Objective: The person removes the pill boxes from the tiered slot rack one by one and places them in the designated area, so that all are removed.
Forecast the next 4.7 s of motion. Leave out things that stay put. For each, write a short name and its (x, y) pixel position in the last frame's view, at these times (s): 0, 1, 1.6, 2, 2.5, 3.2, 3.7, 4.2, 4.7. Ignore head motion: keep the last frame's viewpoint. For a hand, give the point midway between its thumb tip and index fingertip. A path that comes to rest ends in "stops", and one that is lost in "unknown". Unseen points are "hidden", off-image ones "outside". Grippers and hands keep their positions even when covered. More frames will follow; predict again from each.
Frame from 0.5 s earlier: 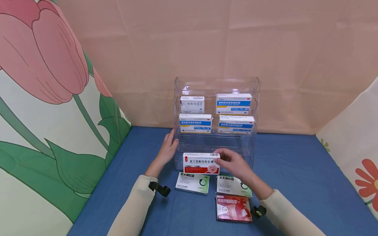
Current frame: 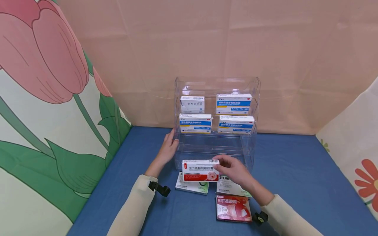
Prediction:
white and red pill box: (200, 170) (198, 185) (192, 198) (190, 203) stops
right hand: (210, 164) (207, 177) (202, 189) (200, 196) (200, 199) (208, 186) (219, 168) (225, 158) (232, 147)

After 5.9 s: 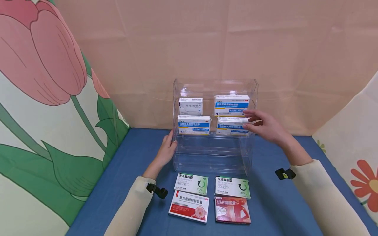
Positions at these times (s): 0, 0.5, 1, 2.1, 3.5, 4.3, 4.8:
blue and white pill box: (234, 126) (234, 126) (234, 126) (233, 124) (246, 122) (258, 141) (268, 151)
right hand: (241, 119) (238, 118) (232, 119) (231, 120) (244, 118) (256, 135) (266, 144)

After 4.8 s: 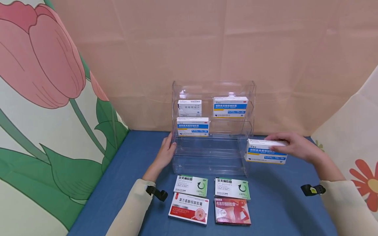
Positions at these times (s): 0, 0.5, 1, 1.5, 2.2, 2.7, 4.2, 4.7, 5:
blue and white pill box: (266, 151) (274, 160) (277, 168) (272, 166) (273, 162) stops
right hand: (265, 145) (273, 152) (275, 159) (270, 158) (271, 154) (270, 151) (252, 127) (233, 128) (226, 127)

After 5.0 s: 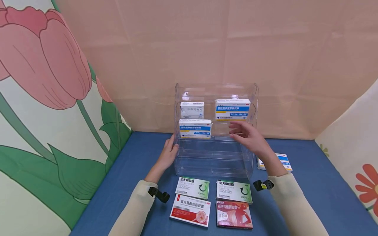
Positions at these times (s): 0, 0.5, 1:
right hand: (228, 129) (219, 127) (213, 123)

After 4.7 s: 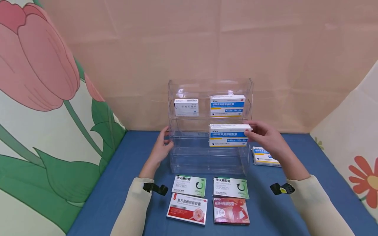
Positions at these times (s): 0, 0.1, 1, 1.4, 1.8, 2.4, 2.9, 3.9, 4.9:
blue and white pill box: (230, 135) (232, 137) (263, 148) (272, 154) (288, 158) (310, 167) (315, 166) (296, 161) (296, 161)
right hand: (241, 128) (244, 130) (277, 143) (288, 148) (303, 152) (322, 157) (327, 158) (326, 150) (286, 122)

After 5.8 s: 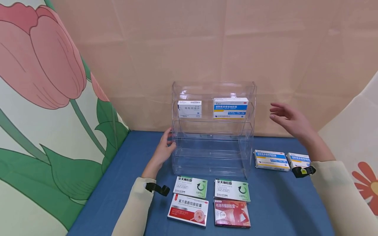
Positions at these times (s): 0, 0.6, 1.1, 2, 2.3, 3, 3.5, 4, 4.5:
blue and white pill box: (230, 108) (230, 108) (230, 108) (230, 108) (230, 107) (231, 107) (236, 93) (236, 104) (238, 118)
right hand: (268, 110) (253, 102) (247, 98) (240, 99) (240, 102) (240, 103) (247, 91) (247, 99) (248, 113)

